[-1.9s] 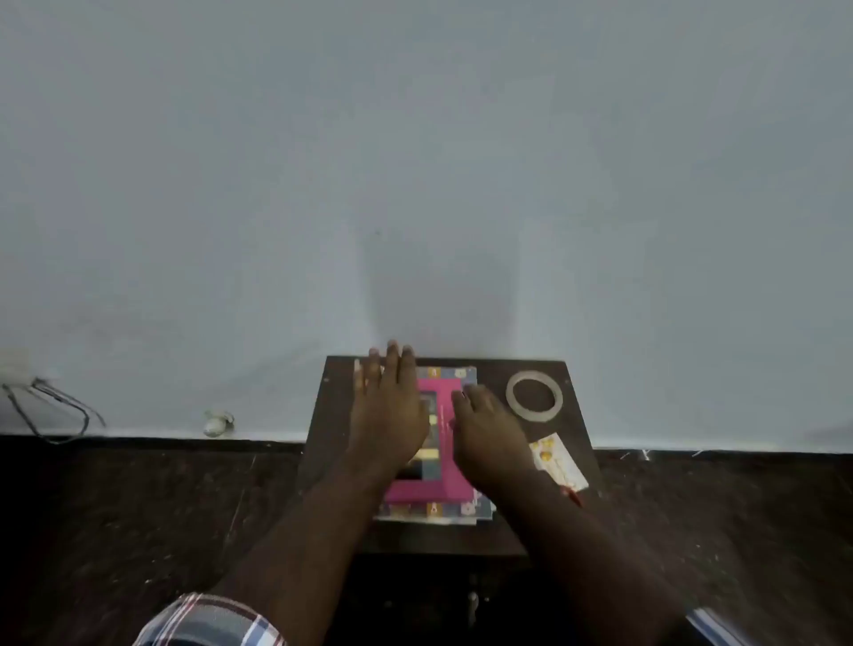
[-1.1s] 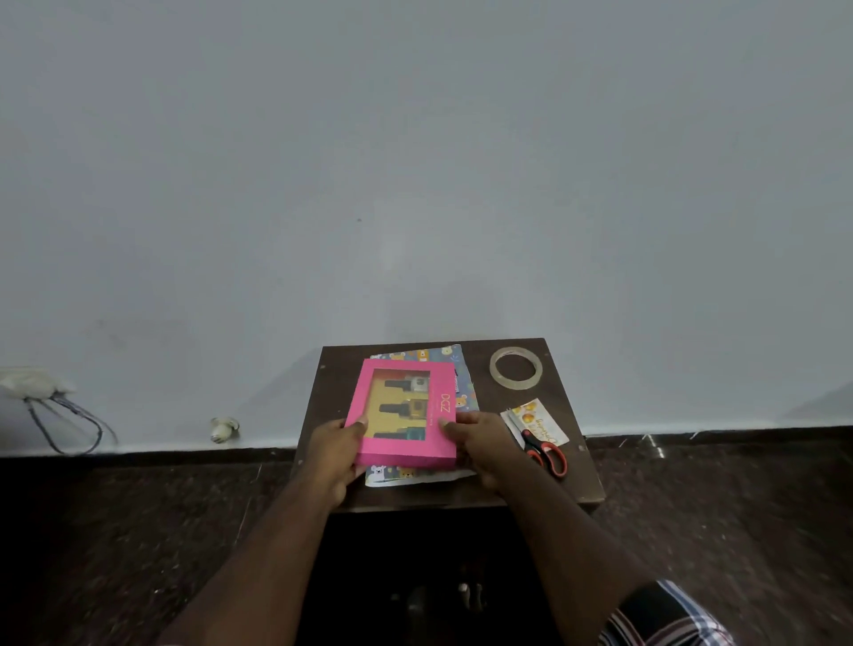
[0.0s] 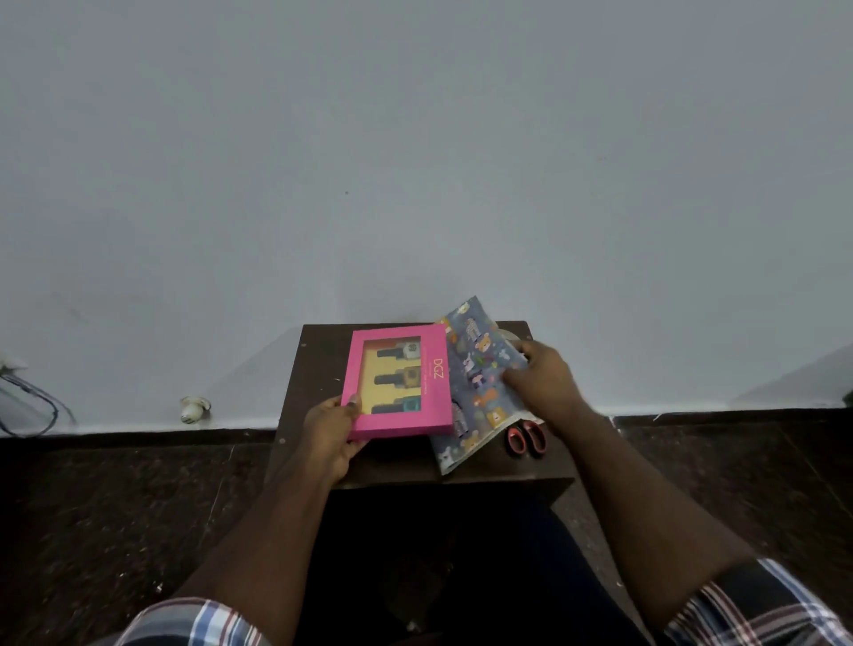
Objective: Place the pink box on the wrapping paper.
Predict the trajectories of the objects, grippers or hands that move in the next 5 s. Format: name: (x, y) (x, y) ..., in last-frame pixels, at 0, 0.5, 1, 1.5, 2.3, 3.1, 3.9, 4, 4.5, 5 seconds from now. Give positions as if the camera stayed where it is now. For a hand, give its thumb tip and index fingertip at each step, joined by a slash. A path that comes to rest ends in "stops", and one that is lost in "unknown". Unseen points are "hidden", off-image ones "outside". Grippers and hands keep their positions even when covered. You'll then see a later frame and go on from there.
pink nail polish box: (399, 381) (401, 382) (418, 433) (418, 433) (418, 433) (418, 433) (421, 387) (420, 387) (457, 371) (689, 316)
blue patterned wrapping paper: (480, 380) (466, 318) (456, 336) (388, 367) (358, 353) (377, 358) (352, 350) (351, 350) (362, 360) (380, 393)
left hand: (359, 403)/(359, 400) (383, 390)/(376, 389) (419, 381)/(405, 354) (311, 361)/(325, 365) (251, 339)/(266, 338) (404, 420)/(415, 385) (347, 386)/(356, 375) (345, 386)/(355, 376) (373, 394)/(382, 389) (388, 461)/(417, 448)
right hand: (508, 375)/(500, 360) (506, 342)/(514, 328) (462, 341)/(476, 343) (461, 393)/(504, 348) (472, 342)/(458, 339) (484, 364)/(469, 360) (397, 419)/(458, 415) (406, 418)/(457, 414) (469, 381)/(477, 386) (667, 342)/(704, 342)

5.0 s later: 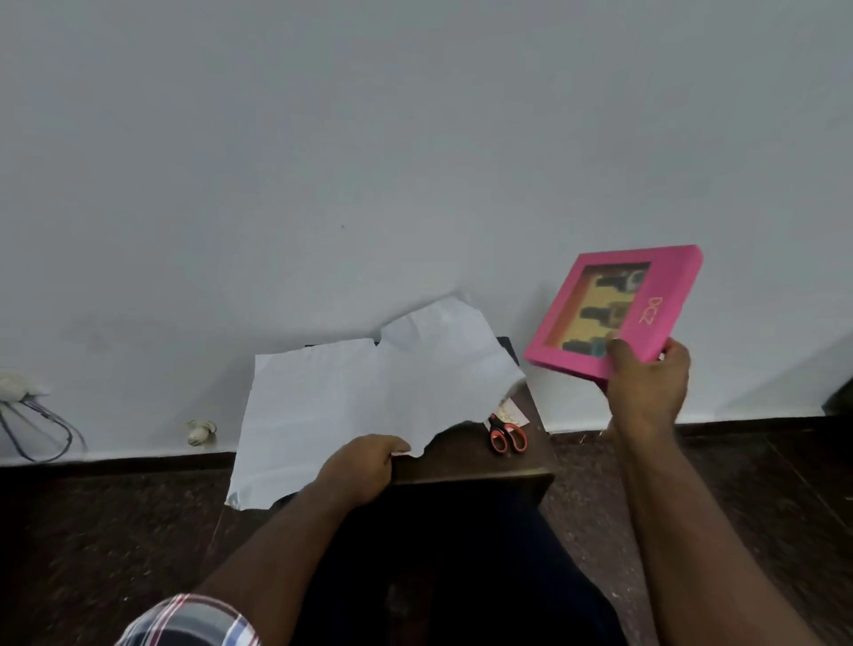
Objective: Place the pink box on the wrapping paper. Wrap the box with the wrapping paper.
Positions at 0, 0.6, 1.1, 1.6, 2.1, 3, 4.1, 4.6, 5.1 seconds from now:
pink nail polish box: (614, 312) (408, 380) (397, 349) (369, 348) (376, 390) (385, 374) (364, 359) stops
blue patterned wrapping paper: (373, 397) (335, 385) (335, 385) (335, 385) (335, 385) (335, 385) (339, 379) (341, 382) (375, 395)
left hand: (381, 457)/(408, 446) (382, 373)/(394, 377) (415, 348)/(405, 348) (355, 348)/(358, 347) (351, 409)/(359, 407) (363, 408)/(364, 407) (392, 442)/(361, 398) (400, 431)/(369, 405) (382, 419)/(359, 399)
right hand: (609, 337)/(640, 337) (466, 373)/(446, 383) (420, 373)/(422, 362) (430, 361)/(442, 348) (428, 409)/(421, 412) (432, 406)/(433, 408) (520, 411)/(519, 394) (400, 444)/(390, 440) (390, 468)/(383, 473)

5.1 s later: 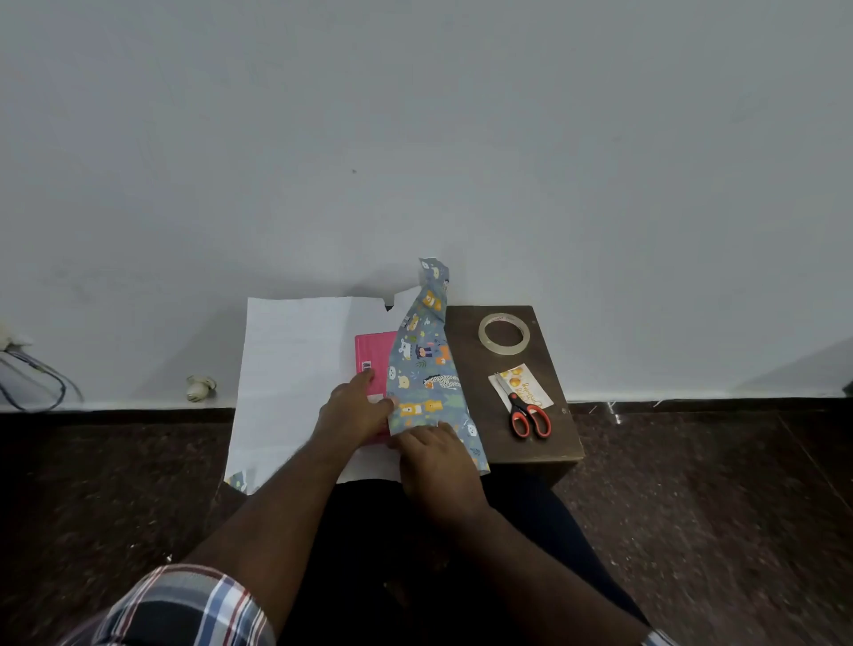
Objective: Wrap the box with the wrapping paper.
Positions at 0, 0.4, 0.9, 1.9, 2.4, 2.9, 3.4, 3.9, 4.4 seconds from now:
pink nail polish box: (376, 366) (376, 365) (366, 374) (362, 387) stops
blue patterned wrapping paper: (393, 384) (395, 384) (384, 393) (398, 374) (397, 377) (388, 390) (390, 391) (384, 389) (376, 393)
left hand: (394, 395)/(369, 370) (392, 408)/(377, 378) (378, 424)/(369, 391) (457, 279)/(440, 292) (397, 296)/(387, 298) (369, 469)/(371, 382) (374, 440)/(362, 376) (377, 435)/(366, 374) (312, 396)/(317, 374)
right hand: (405, 455)/(396, 458) (451, 405)/(451, 379) (429, 391)/(435, 360) (410, 358)/(421, 341) (404, 383)/(418, 354) (402, 386)/(417, 357) (408, 399)/(417, 369) (402, 395)/(415, 367) (400, 405)/(398, 372)

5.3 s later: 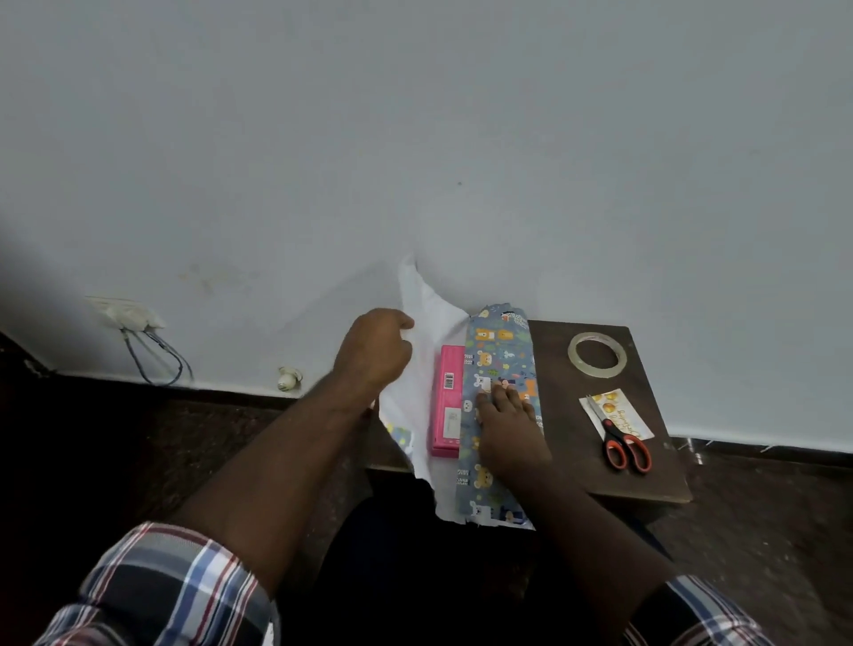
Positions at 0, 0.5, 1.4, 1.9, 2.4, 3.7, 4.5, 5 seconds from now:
blue patterned wrapping paper: (469, 402) (486, 422) (496, 410) (490, 403) (489, 399) (494, 411) (500, 368) (496, 397)
left hand: (396, 341)/(404, 315) (498, 358)/(502, 341) (487, 399)/(482, 374) (443, 373)/(455, 369) (445, 321)/(443, 332) (479, 401)/(465, 371) (483, 368)/(510, 340) (469, 423)/(495, 406)
right hand: (483, 421)/(482, 387) (490, 405)/(484, 413) (524, 389)/(535, 372) (471, 380)/(463, 363) (448, 394)/(448, 384) (530, 408)/(537, 411) (509, 394)/(498, 399) (492, 426)/(478, 440)

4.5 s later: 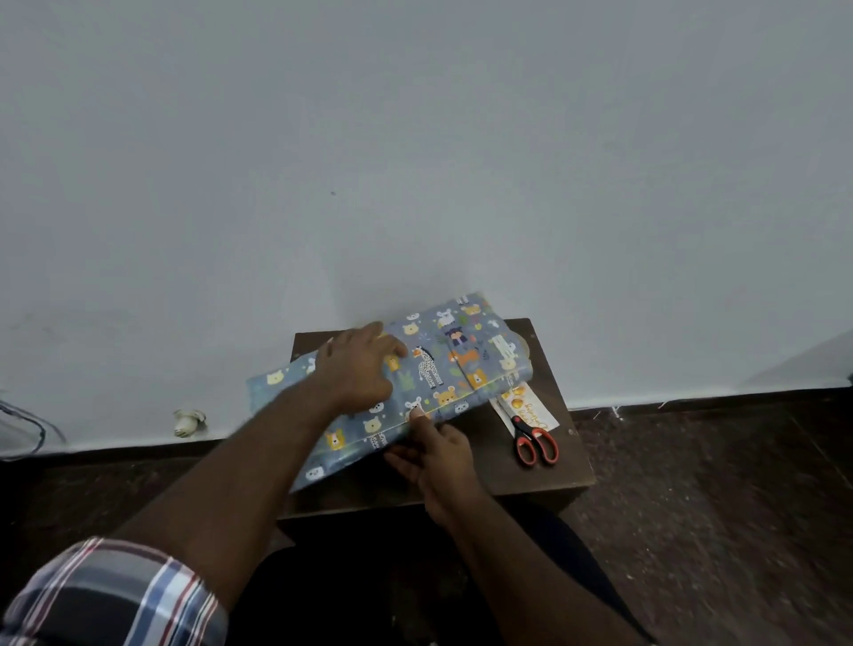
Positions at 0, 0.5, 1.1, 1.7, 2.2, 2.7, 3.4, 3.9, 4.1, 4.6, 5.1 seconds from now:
blue patterned wrapping paper: (400, 386) (400, 417) (402, 424) (402, 426) (403, 425) (396, 420) stops
roll of clear tape: (520, 346) (520, 346) (520, 346) (520, 346) (520, 346) (520, 346) (499, 350) (518, 331) (439, 324) (398, 346) (398, 346)
small white and yellow greeting card: (525, 408) (525, 408) (525, 408) (525, 408) (525, 408) (525, 408) (525, 408) (525, 408) (525, 408) (525, 408) (532, 351)
left hand: (382, 390)/(407, 354) (375, 450)/(402, 425) (383, 451)/(393, 429) (399, 451)/(400, 430) (394, 415)/(390, 421) (392, 440)/(384, 444) (422, 428)/(428, 397) (424, 441)/(423, 401) stops
right hand: (411, 412)/(403, 418) (399, 449)/(389, 465) (428, 500)/(416, 476) (455, 456)/(458, 443) (418, 480)/(412, 453) (413, 481)/(405, 437) (524, 376)/(515, 366) (524, 356)/(516, 337) (453, 343)/(441, 338) (510, 361)/(512, 359) (551, 344)/(540, 337)

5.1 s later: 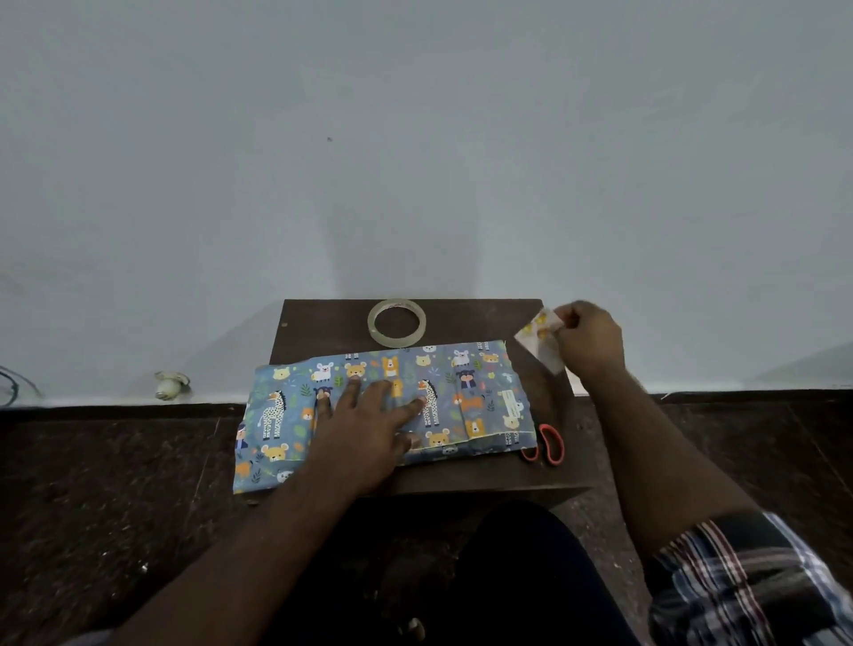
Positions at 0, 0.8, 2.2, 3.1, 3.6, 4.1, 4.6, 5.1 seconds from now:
small white and yellow greeting card: (544, 338) (467, 330) stops
red and black scissors: (545, 441) (541, 437) (549, 404) stops
left hand: (417, 430)/(421, 386) (414, 430)/(419, 386) (383, 445)/(394, 420) (343, 460)/(383, 412) (359, 462)/(385, 411) (355, 456)/(383, 411) (362, 460)/(383, 412) (370, 446)/(375, 429)
right hand: (566, 332)/(554, 323) (540, 407)/(533, 404) (433, 505)/(421, 473) (458, 473)/(447, 432) (456, 449)/(460, 441) (428, 478)/(414, 440) (414, 461)/(407, 432) (420, 468)/(415, 444)

